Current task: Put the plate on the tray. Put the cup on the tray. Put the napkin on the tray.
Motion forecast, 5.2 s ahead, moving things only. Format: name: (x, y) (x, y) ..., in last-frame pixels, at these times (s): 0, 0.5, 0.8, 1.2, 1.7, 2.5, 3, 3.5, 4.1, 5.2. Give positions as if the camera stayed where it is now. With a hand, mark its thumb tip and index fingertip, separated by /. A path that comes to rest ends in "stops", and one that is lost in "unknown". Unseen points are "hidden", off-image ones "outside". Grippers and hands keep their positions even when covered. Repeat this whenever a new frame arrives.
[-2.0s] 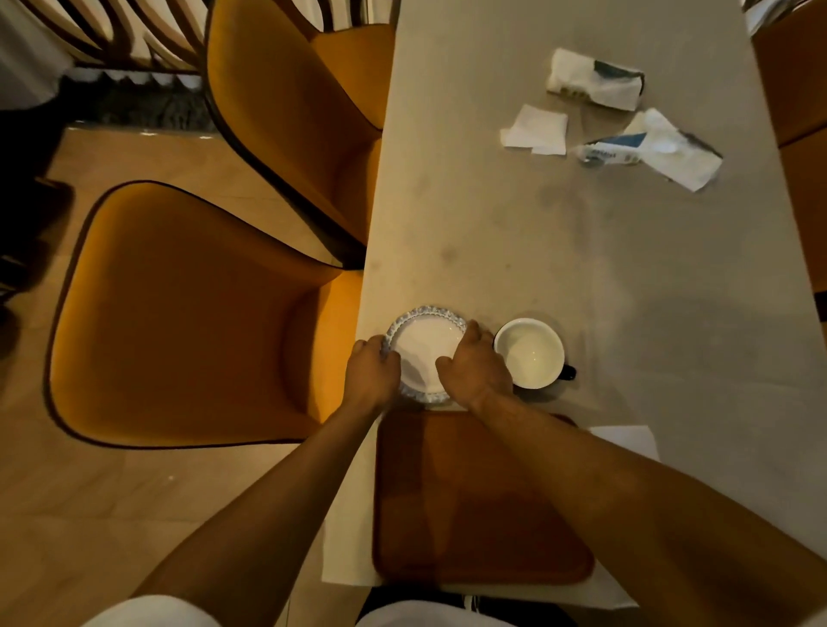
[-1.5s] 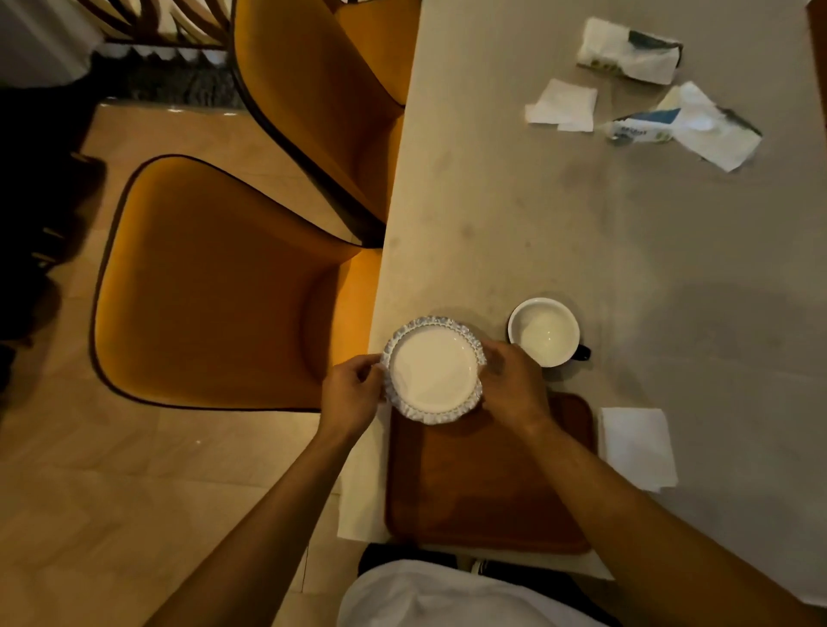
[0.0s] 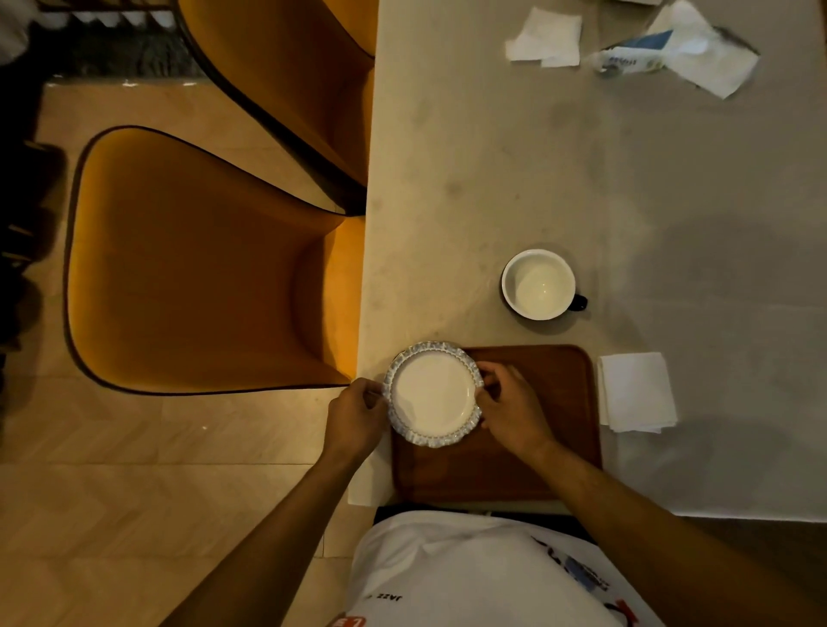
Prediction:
black cup with white interior: (539, 286) (539, 286) (539, 286) (539, 286) (539, 298) (552, 383) (560, 375) stops
folded white square napkin: (637, 392) (637, 392) (637, 392) (637, 392) (637, 392) (637, 392) (637, 392) (637, 392) (637, 392) (667, 424)
left hand: (382, 399)/(383, 392) (382, 397)/(384, 391) (381, 386)/(375, 377) (472, 290)/(465, 281) (508, 305)/(521, 279) (524, 394)/(540, 368) (537, 389)/(541, 365) (534, 386)/(537, 360) (569, 436)/(579, 433) (645, 435)/(634, 415)
right hand: (476, 387)/(474, 366) (475, 390)/(473, 365) (480, 381)/(483, 363) (570, 303)/(590, 283) (568, 314)/(569, 281) (581, 394)/(575, 356) (592, 382)/(584, 347) (594, 378)/(592, 343) (667, 421)/(677, 407) (691, 458)/(689, 450)

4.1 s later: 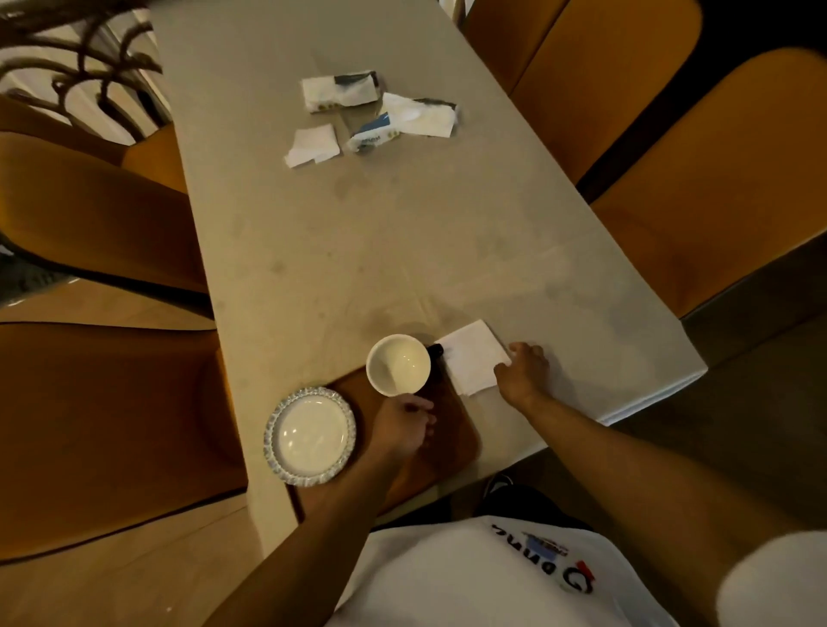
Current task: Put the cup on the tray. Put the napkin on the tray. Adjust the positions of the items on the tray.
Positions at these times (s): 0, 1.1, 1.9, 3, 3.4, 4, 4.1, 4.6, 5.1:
folded white square napkin: (474, 358) (511, 371) (510, 380) (426, 432) (422, 430) stops
left hand: (424, 414)/(434, 408) (488, 386)/(480, 374) (497, 374)/(488, 376) (404, 460)/(395, 433) (404, 464)/(403, 429) (400, 459)/(396, 440) (377, 457)/(374, 444) (287, 475)/(270, 441) (289, 476)/(275, 447)
right hand: (502, 367)/(510, 354) (534, 387)/(538, 383) (546, 381)/(545, 376) (448, 420)/(446, 401) (453, 425)/(442, 399) (407, 446)/(401, 422) (388, 442)/(382, 422) (345, 426)/(341, 389) (352, 432)/(340, 398)

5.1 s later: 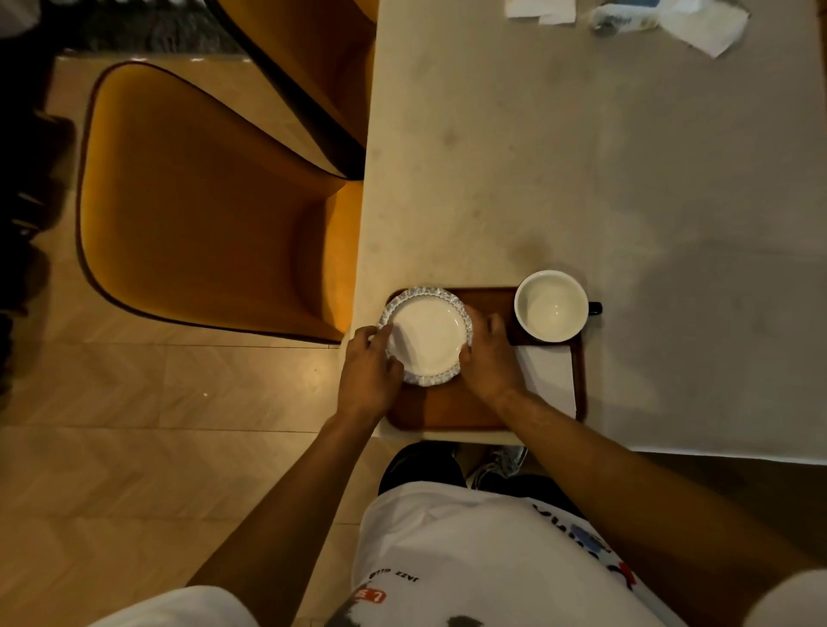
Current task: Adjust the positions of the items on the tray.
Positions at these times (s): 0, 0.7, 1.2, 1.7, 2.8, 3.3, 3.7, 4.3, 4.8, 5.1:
white plate with patterned rim: (425, 336) (427, 373) (429, 388) stops
black cup with white interior: (552, 306) (552, 306) (552, 306) (552, 306) (484, 309) stops
folded white square napkin: (541, 381) (541, 381) (541, 381) (541, 381) (541, 381) (541, 381) (541, 381) (534, 373) (529, 371) (528, 370)
left hand: (394, 357)/(388, 324) (389, 397)/(392, 374) (388, 408)/(392, 389) (436, 347)/(432, 349) (459, 315)/(457, 287) (456, 312)/(449, 286) (493, 344)/(488, 344) (525, 416)/(531, 362) (522, 411)/(511, 371) (533, 413)/(532, 363)
right hand: (469, 347)/(469, 308) (466, 386)/(470, 346) (465, 402)/(470, 362) (517, 319)/(519, 312) (518, 302)/(513, 283) (509, 301)/(505, 283) (568, 355)/(570, 342) (524, 404)/(555, 366) (540, 403)/(545, 347) (538, 414)/(547, 346)

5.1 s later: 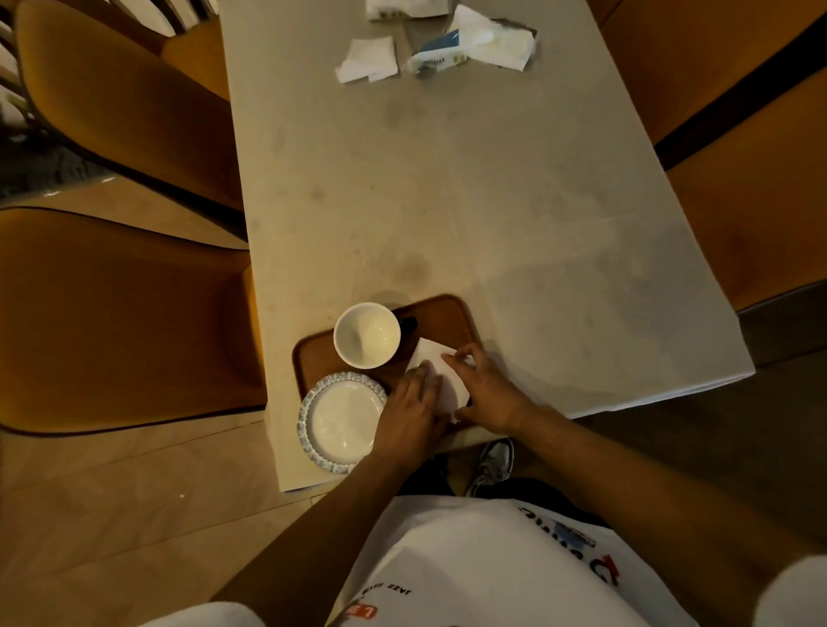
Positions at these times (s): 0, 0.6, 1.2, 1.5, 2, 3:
left hand: (447, 416)/(435, 370) (453, 424)/(447, 382) (453, 424)/(449, 385) (410, 414)/(404, 387) (386, 419)/(356, 383) (399, 435)/(364, 410)
right hand: (454, 416)/(446, 351) (449, 423)/(447, 356) (449, 422)/(447, 359) (436, 387)/(442, 356) (423, 407)/(424, 362) (431, 430)/(436, 382)

